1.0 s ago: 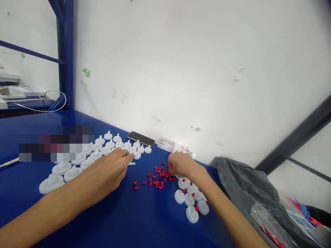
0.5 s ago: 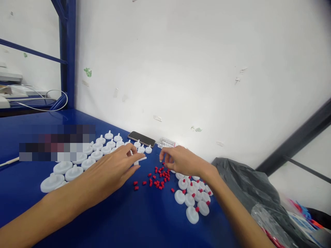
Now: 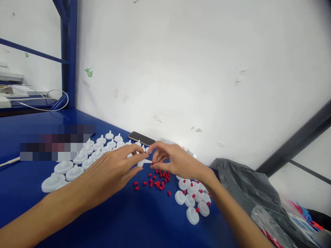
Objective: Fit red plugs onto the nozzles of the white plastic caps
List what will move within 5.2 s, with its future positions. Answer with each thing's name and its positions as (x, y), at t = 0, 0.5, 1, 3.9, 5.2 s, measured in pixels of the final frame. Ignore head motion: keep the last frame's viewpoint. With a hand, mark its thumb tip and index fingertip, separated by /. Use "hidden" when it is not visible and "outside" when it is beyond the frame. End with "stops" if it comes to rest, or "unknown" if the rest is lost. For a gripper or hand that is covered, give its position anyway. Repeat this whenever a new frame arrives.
white plastic nozzle cap: (142, 161) (142, 161) (143, 154) hidden hidden
left hand: (140, 162)/(150, 157) (140, 162)/(151, 159) (142, 157)/(148, 147) unknown
right hand: (152, 168)/(148, 157) (151, 164)/(148, 155) (149, 150)/(153, 163) (172, 183)/(168, 189) (147, 151)/(148, 152)

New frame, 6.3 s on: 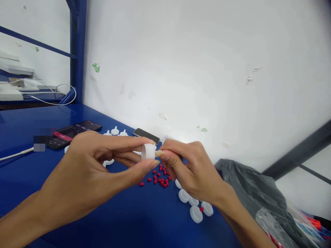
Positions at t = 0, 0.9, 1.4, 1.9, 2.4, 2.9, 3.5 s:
white plastic nozzle cap: (149, 153) (173, 206) stops
white plastic nozzle cap: hidden (112, 173) (125, 167) (139, 160) (142, 146) (143, 155) (144, 154)
small red plug: hidden hidden hidden (151, 155) (154, 144) hidden hidden
left hand: (153, 160)/(157, 148) (111, 164)/(110, 168) unknown
right hand: (158, 150)/(169, 171) (176, 181)/(172, 184) (170, 167)/(166, 169) (149, 158)/(148, 159) (153, 148)/(154, 158) (155, 150)/(159, 161) (155, 148)/(156, 159)

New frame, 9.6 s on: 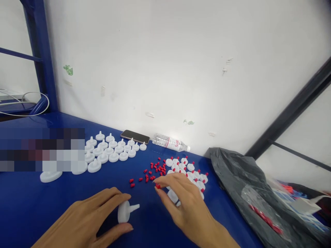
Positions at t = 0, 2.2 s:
white plastic nozzle cap: (125, 211) (137, 215)
right hand: (161, 190)/(156, 188) (147, 212)/(154, 230)

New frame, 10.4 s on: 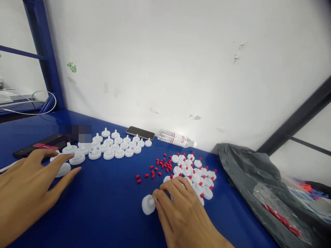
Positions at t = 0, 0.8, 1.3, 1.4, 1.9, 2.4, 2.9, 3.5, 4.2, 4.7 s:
white plastic nozzle cap: (148, 205) (159, 205) (165, 205) (165, 205) (169, 204) (174, 203) (175, 202) hidden hidden hidden
white plastic nozzle cap: (63, 169) (101, 191) (105, 190) (106, 193) (111, 198) (112, 198) (111, 201) stops
small red plug: hidden hidden hidden hidden hidden (167, 193) (164, 195) (148, 193) hidden hidden
right hand: (162, 199)/(154, 203) (162, 194)/(152, 185) (158, 188)/(154, 179) (160, 188)/(155, 185) (162, 190)/(154, 185) (172, 181)/(162, 179) (164, 196)/(164, 197) (160, 197)/(156, 195) (153, 201)/(149, 192) (135, 231)/(131, 198)

